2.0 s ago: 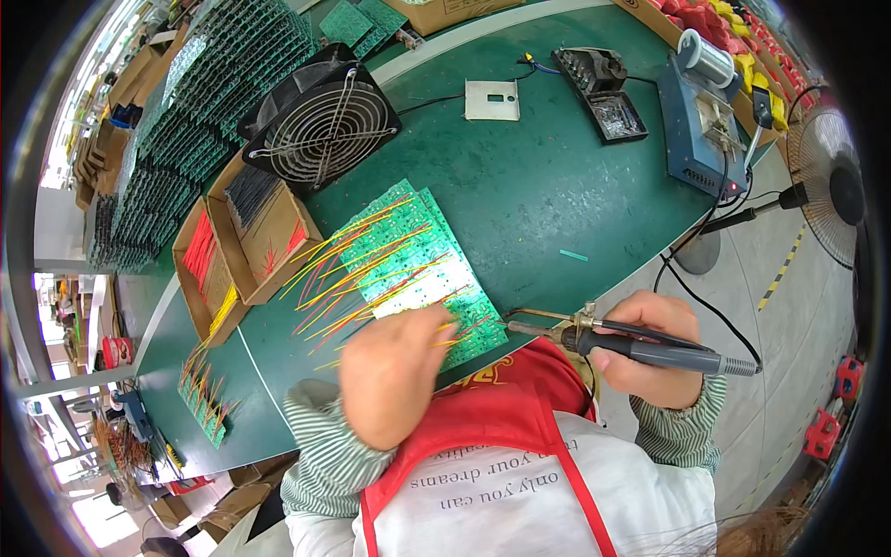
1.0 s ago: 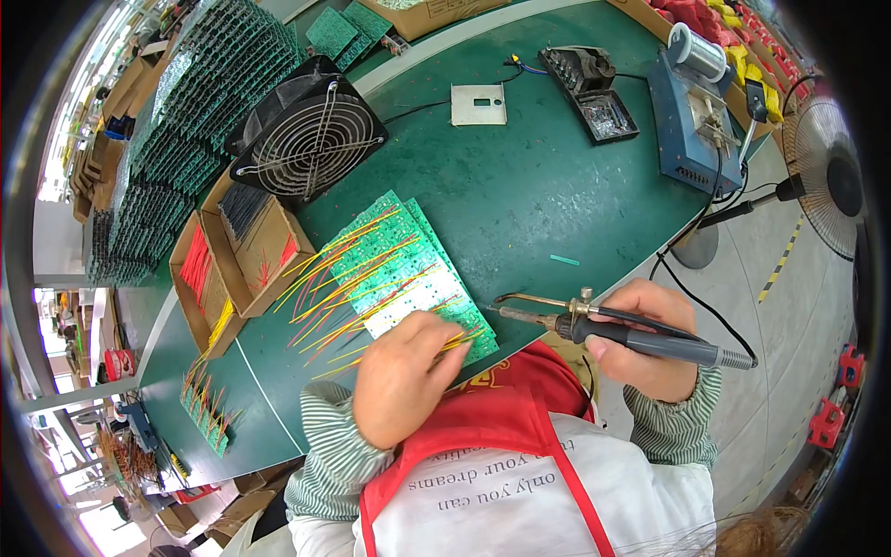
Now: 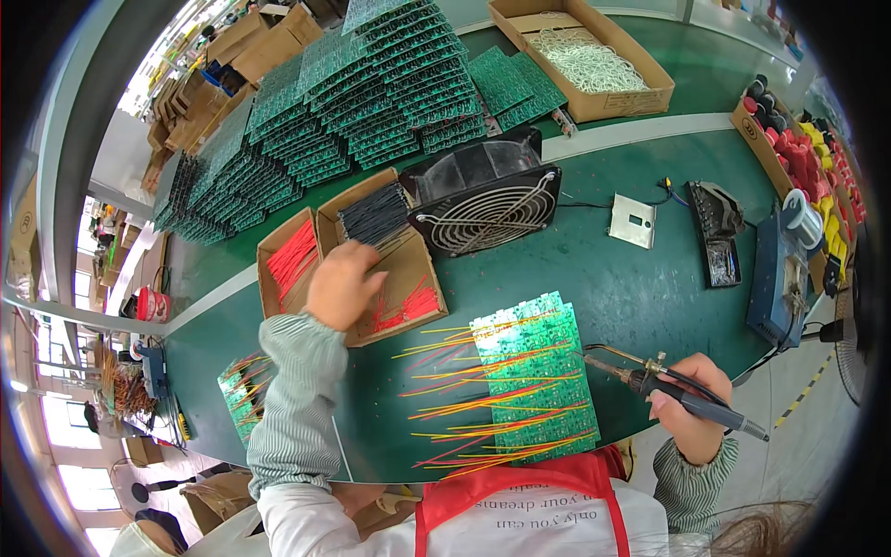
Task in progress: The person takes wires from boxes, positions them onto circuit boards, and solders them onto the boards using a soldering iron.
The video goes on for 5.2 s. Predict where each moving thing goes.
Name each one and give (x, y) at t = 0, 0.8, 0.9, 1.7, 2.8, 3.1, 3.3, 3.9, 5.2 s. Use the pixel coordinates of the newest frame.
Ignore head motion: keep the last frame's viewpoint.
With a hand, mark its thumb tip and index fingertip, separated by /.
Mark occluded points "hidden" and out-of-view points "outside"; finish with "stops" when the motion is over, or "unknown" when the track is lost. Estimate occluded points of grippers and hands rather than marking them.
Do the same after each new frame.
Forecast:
grey soldering iron: (675, 394) (670, 382) (669, 381) (662, 389) (625, 383) (609, 374) (604, 368) (615, 365) (634, 359)
bunch of black wires: hidden (380, 210) (379, 206) hidden (458, 344) (458, 342) (456, 341) (455, 343) (478, 338)
left hand: (381, 279)/(372, 268) (373, 231)/(376, 226) (370, 232)/(374, 226) (361, 280)/(360, 279) (467, 352)/(462, 339) (470, 350)/(462, 340) (470, 350)/(463, 341) (468, 350)/(462, 341) (483, 344)/(478, 333)
right hand: (655, 398)/(666, 384) (646, 389)/(658, 375) (645, 389)/(657, 375) (636, 394)/(647, 379) (593, 389)/(602, 371) (576, 375)/(585, 360) (569, 370)/(580, 357) (581, 369)/(589, 354) (606, 362)/(615, 348)

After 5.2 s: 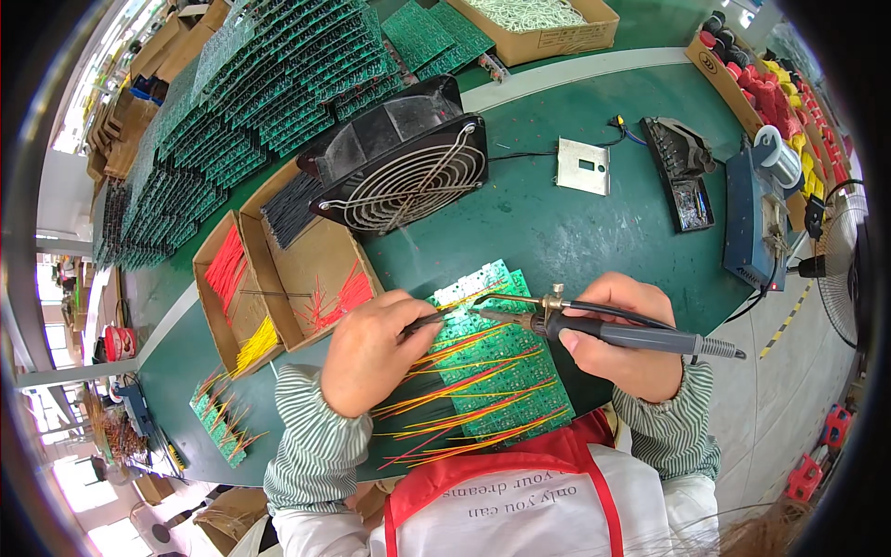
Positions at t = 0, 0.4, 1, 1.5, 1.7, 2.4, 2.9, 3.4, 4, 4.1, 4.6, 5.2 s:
grey soldering iron: (601, 330) (619, 325) (614, 321) (637, 319) (640, 318) (644, 318) (642, 342) (582, 375) (582, 371) (590, 373) (604, 368) (611, 363)
bunch of black wires: (422, 322) (444, 312) (449, 304) (417, 271) (466, 297) (467, 294) (394, 330) (418, 360) (417, 361) (414, 363) (438, 353) (436, 350)
left hand: (429, 328)/(422, 316) (451, 317)/(444, 307) (464, 311)/(453, 300) (422, 284)/(416, 276) (479, 302)/(470, 291) (484, 299)/(472, 291) (409, 325)/(400, 316) (430, 366)/(422, 357) (430, 368)/(421, 359) (424, 367)/(416, 358) (451, 357)/(442, 347) (438, 353)/(430, 342)
right hand: (568, 337)/(577, 319) (583, 332)/(592, 315) (578, 329)/(587, 313) (605, 328)/(612, 311) (610, 323)/(617, 307) (613, 324)/(620, 308) (611, 345)/(619, 328) (547, 381)/(561, 363) (550, 380)/(563, 362) (556, 381)/(569, 362) (571, 373)/(583, 358) (579, 369)/(591, 355)

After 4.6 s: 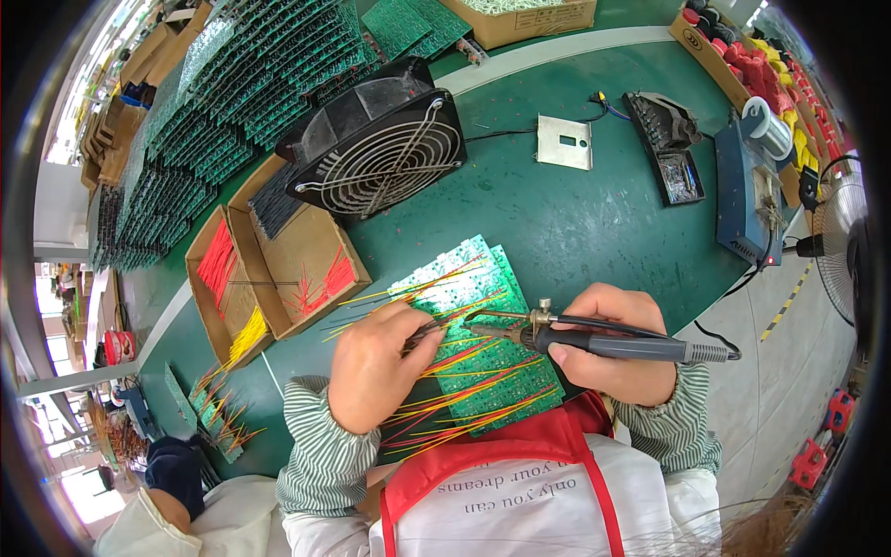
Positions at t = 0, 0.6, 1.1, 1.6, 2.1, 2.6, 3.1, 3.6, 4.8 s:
grey soldering iron: (592, 343) (598, 338) (619, 336) (614, 331) (628, 335) (642, 328) (645, 326) (601, 390) (607, 381)
bunch of black wires: (422, 333) (419, 330) (446, 324) (446, 320) (431, 320) (466, 306) (467, 307) (415, 378) (433, 371)
left hand: (435, 337)/(426, 327) (421, 333)/(413, 322) (458, 326)/(449, 319) (459, 322)/(447, 315) (438, 317)/(429, 312) (479, 309)/(469, 302) (482, 309)/(472, 302) (423, 376)/(417, 368) (443, 369)/(436, 360)
right hand: (557, 348)/(569, 333) (565, 344)/(577, 329) (585, 339)/(596, 324) (581, 338)/(591, 322) (593, 341)/(603, 322) (609, 332)/(617, 314) (613, 332)/(623, 313) (570, 399)/(581, 378) (575, 389)/(589, 372)

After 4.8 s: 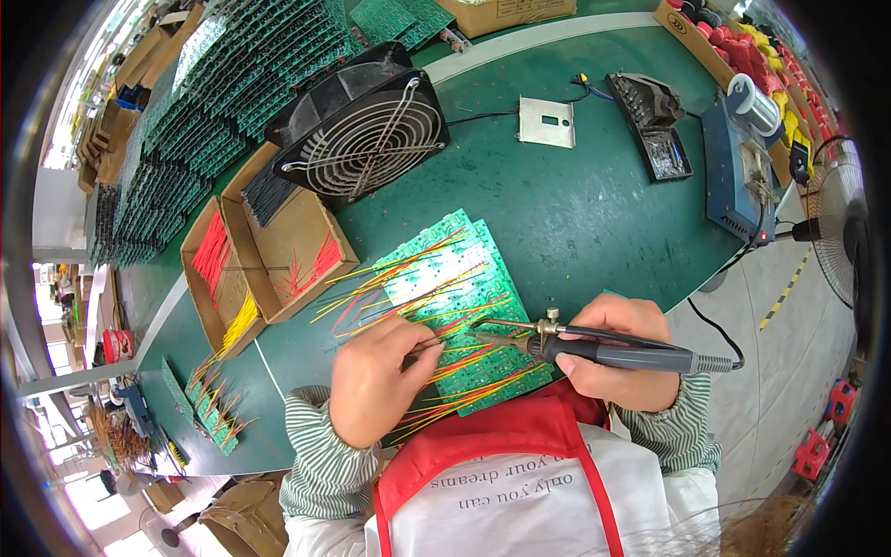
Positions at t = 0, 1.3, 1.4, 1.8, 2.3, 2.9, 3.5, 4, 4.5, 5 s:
grey soldering iron: (596, 352) (622, 342) (622, 342) (612, 339) (633, 339) (644, 333) (645, 333) (649, 330) (648, 363) (587, 396)
bunch of black wires: (419, 348) (416, 332) (443, 334) (402, 327) (346, 317) (469, 319) (466, 316) (466, 315) (384, 347) (415, 385)
left hand: (429, 347)/(422, 337) (428, 327)/(418, 322) (456, 334)/(446, 327) unknown
right hand: (562, 360)/(576, 343) (587, 349)/(599, 334) (588, 346)/(599, 330) (580, 345)/(593, 328) (601, 346)/(612, 326) (612, 337)/(622, 318) (613, 335)/(622, 318) (615, 335)/(626, 317) (616, 367)/(628, 348) (554, 404)/(565, 388)

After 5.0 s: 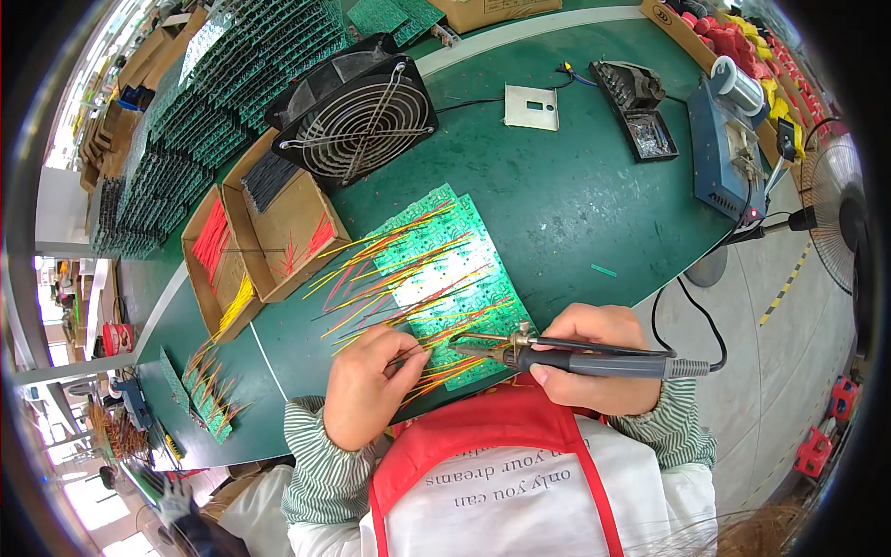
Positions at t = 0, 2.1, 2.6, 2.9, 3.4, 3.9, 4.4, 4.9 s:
grey soldering iron: (574, 362) (588, 351) (593, 348) (590, 348) (626, 319) (628, 291) (618, 270) (622, 282)
bunch of black wires: (402, 359) (394, 350) (424, 352) (426, 354) hidden hidden hidden hidden
bunch of black wires: hidden hidden hidden hidden hidden hidden (285, 159) (286, 177)
left hand: (420, 358)/(413, 354) (417, 352)/(412, 344) (442, 346)/(435, 344) (446, 347)/(436, 345) (382, 356)/(380, 350) (264, 246)/(263, 245) (291, 185)/(286, 181) (284, 185)/(283, 180)
right hand: (539, 371)/(551, 353) (557, 361)/(570, 343) (562, 356)/(574, 339) (560, 357)/(573, 338) (595, 329)/(604, 308) (600, 300)/(610, 278) (589, 282)/(601, 265) (591, 291)/(603, 272)

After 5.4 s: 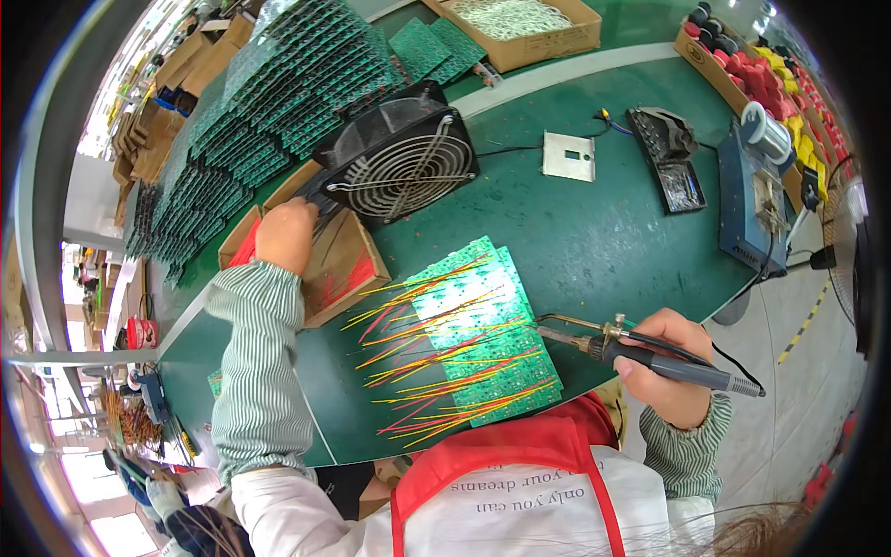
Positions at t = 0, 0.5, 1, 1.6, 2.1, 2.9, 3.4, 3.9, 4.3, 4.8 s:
grey soldering iron: (650, 361) (650, 373) (641, 398) (631, 389) (648, 393) (653, 382) (664, 396) (607, 443) (592, 437) (608, 437)
bunch of black wires: (319, 209) (326, 229) (477, 378) (477, 372) (410, 353) (503, 362) (498, 365) (448, 421) (451, 418) (436, 420)
left hand: (308, 224)/(309, 220) (327, 259)/(326, 256) (488, 378)/(482, 369) (490, 375)/(482, 368) (443, 353)/(436, 347) (518, 363)/(511, 356) (508, 367)/(501, 360) (462, 422)/(457, 414) (467, 420)/(462, 414) (458, 421)/(451, 413)
right hand: (622, 365)/(634, 346) (617, 377)/(629, 360) (612, 403)/(625, 386) (599, 394)/(613, 380) (617, 397)/(629, 380) (622, 385)/(634, 370) (634, 398)/(647, 382) (576, 448)/(588, 433) (564, 442)/(574, 427) (579, 441)/(593, 426)

